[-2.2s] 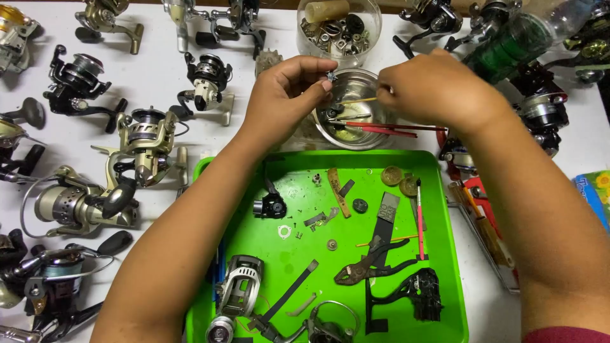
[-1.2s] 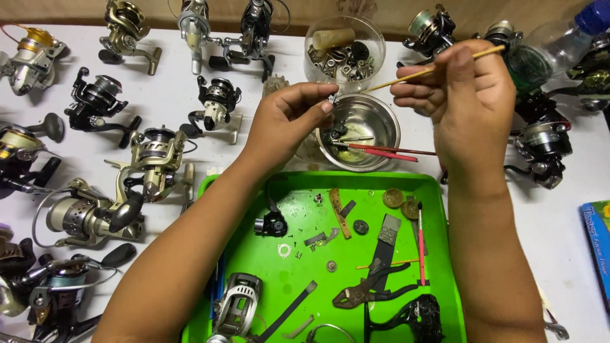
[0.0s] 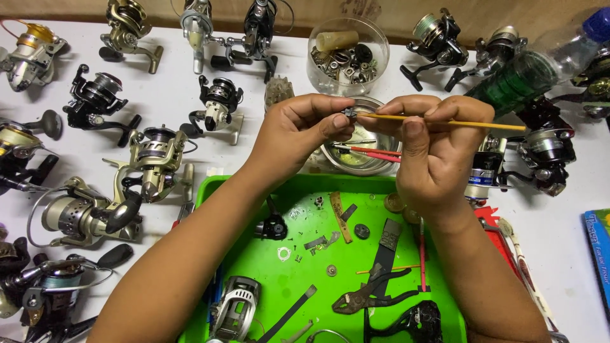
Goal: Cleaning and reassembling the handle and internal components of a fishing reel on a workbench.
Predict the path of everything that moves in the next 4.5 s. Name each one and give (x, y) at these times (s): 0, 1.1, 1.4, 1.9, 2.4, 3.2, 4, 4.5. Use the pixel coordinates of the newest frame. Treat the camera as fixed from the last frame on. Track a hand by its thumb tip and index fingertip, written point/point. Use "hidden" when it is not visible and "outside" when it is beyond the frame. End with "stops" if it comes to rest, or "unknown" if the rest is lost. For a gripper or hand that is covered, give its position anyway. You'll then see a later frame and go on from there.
right hand: (415, 118)/(437, 120) (411, 119)/(432, 122) (418, 117)/(438, 120) (416, 116)/(433, 116) (417, 113)/(437, 112) (413, 116)/(431, 116) (409, 121)/(425, 120) (405, 121)/(423, 120)

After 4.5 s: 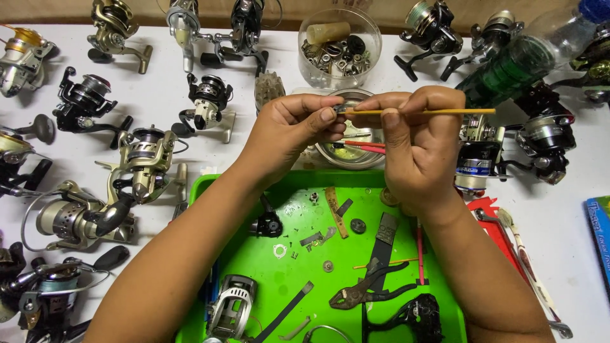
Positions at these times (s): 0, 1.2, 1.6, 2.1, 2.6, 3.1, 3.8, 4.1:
small metal reel part: (338, 110) (280, 58) (280, 57) (281, 57) (278, 56) (303, 76) (343, 112) (345, 113)
thin yellow wooden stick: (419, 111) (391, 81) (306, 87) (303, 76) (307, 72) (388, 51) (442, 116) (441, 121)
left hand: (332, 114)/(343, 102) (275, 68)/(278, 51) (273, 68)/(278, 50) (273, 68)/(279, 50) (270, 68)/(277, 50) (299, 90)/(301, 67) (339, 124)/(340, 107) (340, 125)/(343, 107)
right hand: (392, 112)/(410, 110) (369, 93)/(379, 79) (298, 108)/(304, 102) (302, 99)/(298, 87) (300, 87)/(302, 79) (361, 65)/(364, 57) (386, 117)/(414, 115) (383, 118)/(413, 116)

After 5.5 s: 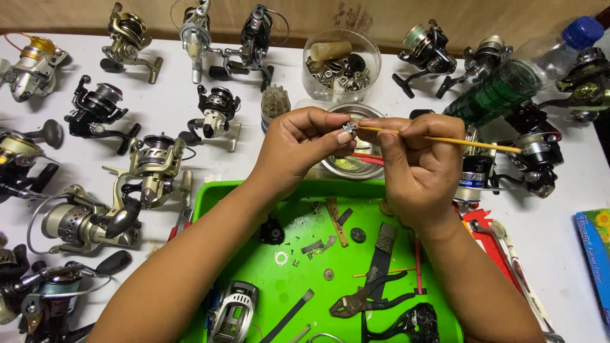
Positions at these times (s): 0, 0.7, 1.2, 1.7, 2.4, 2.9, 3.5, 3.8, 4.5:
thin yellow wooden stick: (437, 139) (435, 143) (434, 144) (430, 146) (425, 150) (440, 145) (433, 144) (434, 140) (432, 138)
right hand: (385, 133)/(412, 134) (382, 137)/(409, 137) (380, 139)/(409, 138) (380, 141)/(405, 139) (378, 140)/(395, 142) (389, 136)/(413, 137) (383, 137)/(405, 137) stops

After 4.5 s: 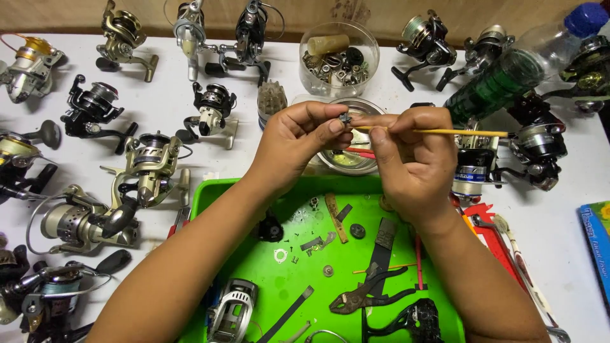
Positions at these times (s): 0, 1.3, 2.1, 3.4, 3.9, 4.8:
thin yellow wooden stick: (430, 131) (434, 131) (436, 124) (424, 131) (418, 128) (409, 134)
right hand: (378, 131)/(401, 129) (381, 128)/(406, 127) (385, 124)/(408, 122) (371, 127)/(393, 124) (369, 125)/(383, 122) (359, 133)/(373, 132)

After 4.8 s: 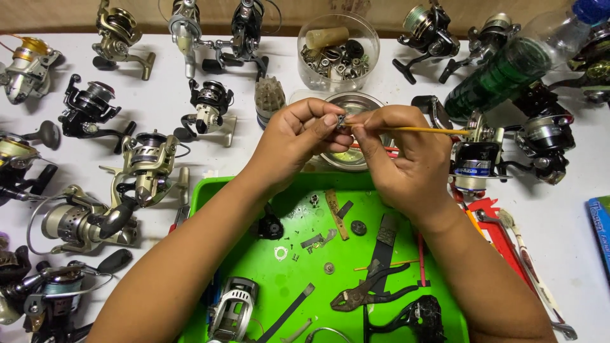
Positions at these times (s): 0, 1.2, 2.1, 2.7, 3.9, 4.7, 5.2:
thin yellow wooden stick: (409, 129) (407, 134) (416, 117) (410, 123) (404, 125) (399, 132) (403, 126)
right hand: (357, 129)/(371, 127) (362, 127)/(368, 126) (368, 120)/(377, 116) (363, 123)/(373, 123) (355, 126)/(363, 122) stops

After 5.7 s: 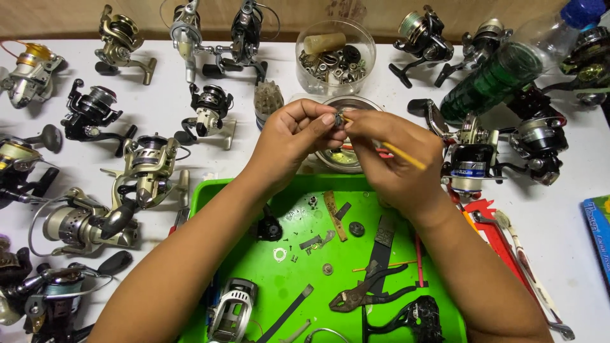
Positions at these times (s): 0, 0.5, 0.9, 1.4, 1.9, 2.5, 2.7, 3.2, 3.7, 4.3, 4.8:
small metal reel part: (338, 118) (338, 117) (340, 119) (331, 110) (296, 80) (287, 76) (286, 76) (272, 65) (297, 90) (327, 121) (331, 128)
thin yellow wooden stick: (385, 144) (385, 148) (389, 149) (437, 96) (394, 118) (349, 122) (345, 114) (310, 99) (368, 67) (378, 118) (370, 120)
crumpled white tissue: hidden hidden hidden hidden (295, 136) (295, 136) (295, 136) (295, 136) (333, 110) (344, 133) (347, 137)
left hand: (330, 120)/(334, 116) (328, 118)/(330, 114) (332, 119)/(333, 117) (326, 117)/(327, 100) (291, 86)/(296, 72) (283, 83)/(288, 67) (283, 83)/(288, 68) (270, 74)/(273, 60) (325, 129)/(335, 113) (321, 123)/(331, 111) (323, 131)/(334, 119)
right hand: (351, 132)/(349, 129) (351, 134)/(347, 136) (354, 133)/(347, 135) (383, 101)/(392, 95) (356, 124)/(347, 116) (366, 142)/(334, 101) (349, 127)/(333, 104) (301, 121)/(318, 126) (339, 89)/(342, 93) (365, 113)/(352, 107) (370, 124)/(357, 91)

